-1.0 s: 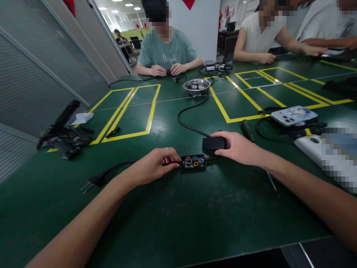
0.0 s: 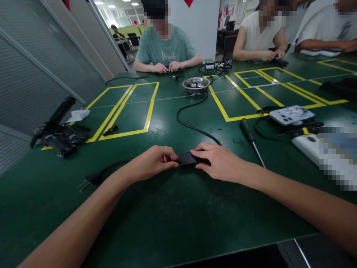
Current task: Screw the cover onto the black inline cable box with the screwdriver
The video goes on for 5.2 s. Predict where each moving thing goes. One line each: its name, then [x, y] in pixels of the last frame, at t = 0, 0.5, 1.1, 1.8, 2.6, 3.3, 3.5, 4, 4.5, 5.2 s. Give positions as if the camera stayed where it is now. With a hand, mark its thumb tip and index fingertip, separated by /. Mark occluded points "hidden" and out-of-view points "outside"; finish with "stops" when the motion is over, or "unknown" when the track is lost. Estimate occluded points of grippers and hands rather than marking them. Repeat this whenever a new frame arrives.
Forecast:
black plastic box cover: [189, 158] [193, 158] [197, 158] stops
black cable box base shell: [190, 164] [193, 164] [198, 165] hidden hidden [200, 163] stops
green-handled screwdriver: [254, 146] [254, 146] [258, 149] [270, 107] [269, 109] [249, 123] [248, 124] [249, 123] stops
left hand: [179, 164]/[179, 164] [183, 158]/[183, 140] [203, 169]/[205, 146] [198, 168]/[206, 162] [198, 168]/[205, 162] [200, 167]/[204, 158] [200, 167]/[204, 158] [200, 167]/[203, 157] stops
right hand: [198, 166]/[190, 153] [217, 135]/[215, 127] [245, 131]/[249, 130] [281, 91]/[271, 97] [264, 101]/[268, 96] [250, 111]/[248, 117] [249, 113]/[247, 118] [250, 112]/[248, 117] [249, 112]/[248, 117] [251, 109]/[249, 115]

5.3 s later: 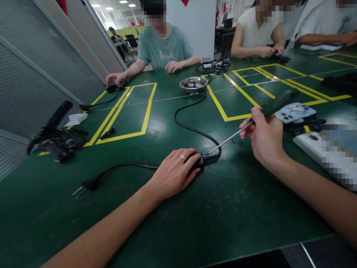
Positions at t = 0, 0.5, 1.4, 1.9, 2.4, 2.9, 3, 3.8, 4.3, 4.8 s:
green-handled screwdriver: [253, 121] [250, 121] [245, 120] [246, 120] [249, 121] [269, 112] [281, 109] [268, 113] [232, 129] [231, 130]
left hand: [198, 170]/[202, 156] [198, 169]/[201, 157] [199, 169]/[200, 157] [198, 169]/[200, 157] [198, 169]/[200, 157] [198, 169]/[201, 157] [198, 169]/[201, 157] [188, 172]/[187, 155] [175, 152]/[182, 155] [176, 155]/[183, 159]
right hand: [253, 106]/[253, 111] [249, 108]/[245, 116] [265, 110]/[251, 106] [280, 101]/[255, 104] [276, 104]/[259, 100] [294, 84]/[278, 95] [307, 79]/[292, 89] [299, 83]/[276, 93] [252, 110]/[236, 119] [251, 110]/[235, 121]

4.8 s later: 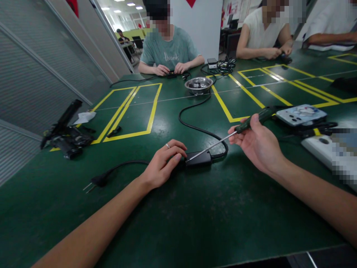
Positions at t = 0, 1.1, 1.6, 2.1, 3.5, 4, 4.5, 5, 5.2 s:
green-handled screwdriver: [238, 131] [240, 128] [237, 135] [235, 132] [236, 134] [238, 136] stops
left hand: [181, 154]/[187, 159] [184, 165]/[189, 159] [190, 169]/[193, 156] stops
right hand: [260, 111]/[242, 122] [261, 109]/[245, 118] [243, 125]/[239, 128] [254, 118]/[248, 113] [295, 106]/[278, 90] [300, 102]/[273, 99] [280, 111]/[279, 93] [261, 115]/[278, 94] unknown

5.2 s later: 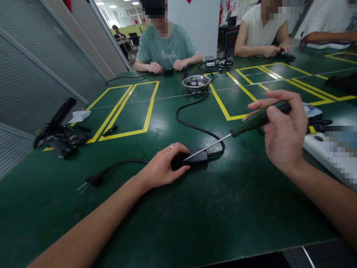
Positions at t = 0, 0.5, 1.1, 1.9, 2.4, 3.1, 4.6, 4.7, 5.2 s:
green-handled screwdriver: [235, 136] [236, 137] [235, 135] [233, 132] [233, 132] [233, 132] [245, 128] [249, 131] [246, 153]
left hand: [188, 167]/[190, 154] [187, 167]/[189, 154] [188, 167]/[190, 154] [188, 167]/[190, 153] [188, 167]/[190, 154] [188, 167]/[190, 154] [188, 168]/[190, 153] [189, 168]/[191, 154] [195, 170]/[194, 152]

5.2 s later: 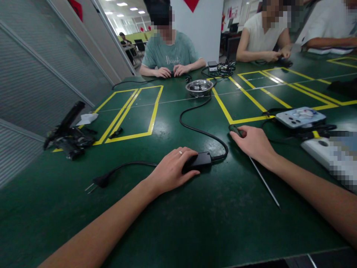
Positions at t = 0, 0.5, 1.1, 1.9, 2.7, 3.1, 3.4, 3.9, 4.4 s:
black plastic box cover: [198, 159] [155, 132] [137, 133] [183, 147] [212, 135] [224, 132] [231, 132] [232, 130] [217, 132]
black cable box base shell: [199, 166] [156, 138] [140, 139] [137, 141] [138, 140] [138, 140] [139, 139] stops
circuit board with black power cable: hidden hidden hidden [137, 137] [142, 133] [136, 136] [137, 136] [132, 133] [124, 126]
green-handled screwdriver: [249, 156] [251, 156] [249, 156] [265, 169] stops
left hand: [199, 173]/[198, 155] [156, 143]/[155, 129] [142, 138]/[139, 132] [183, 155]/[183, 144] [154, 138]/[154, 130] [136, 137]/[134, 136] [143, 139]/[139, 136] [139, 134]/[132, 130] [133, 129]/[122, 123]
right hand: [232, 133]/[234, 135] [232, 133]/[236, 135] [235, 131]/[238, 126] [196, 158]/[192, 140] [218, 136]/[215, 130] [229, 122]/[224, 125] [237, 124]/[229, 123] [238, 123]/[228, 121] [216, 139]/[210, 127]

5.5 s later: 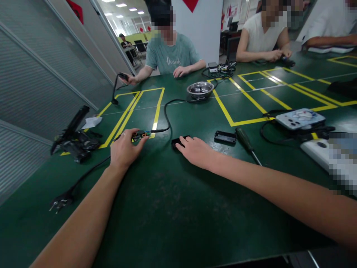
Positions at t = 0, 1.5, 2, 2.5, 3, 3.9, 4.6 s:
black plastic box cover: [225, 138] [225, 138] [225, 138] [225, 138] [225, 138] [224, 138] [226, 124]
black cable box base shell: [180, 144] [201, 177] [200, 176] stops
circuit board with black power cable: [140, 135] [203, 169] [200, 171] [200, 172] [198, 172] stops
left hand: [147, 138]/[138, 130] [204, 187]/[204, 161] [198, 182]/[201, 167] [196, 181]/[201, 167] [191, 179]/[193, 166] [187, 167]/[184, 171] [187, 170]/[184, 172]
right hand: [184, 148]/[176, 145] [215, 169]/[208, 164] [215, 170]/[209, 166] [215, 170]/[210, 169] [214, 171]/[209, 171] [227, 144]/[224, 134] [235, 128]/[233, 124]

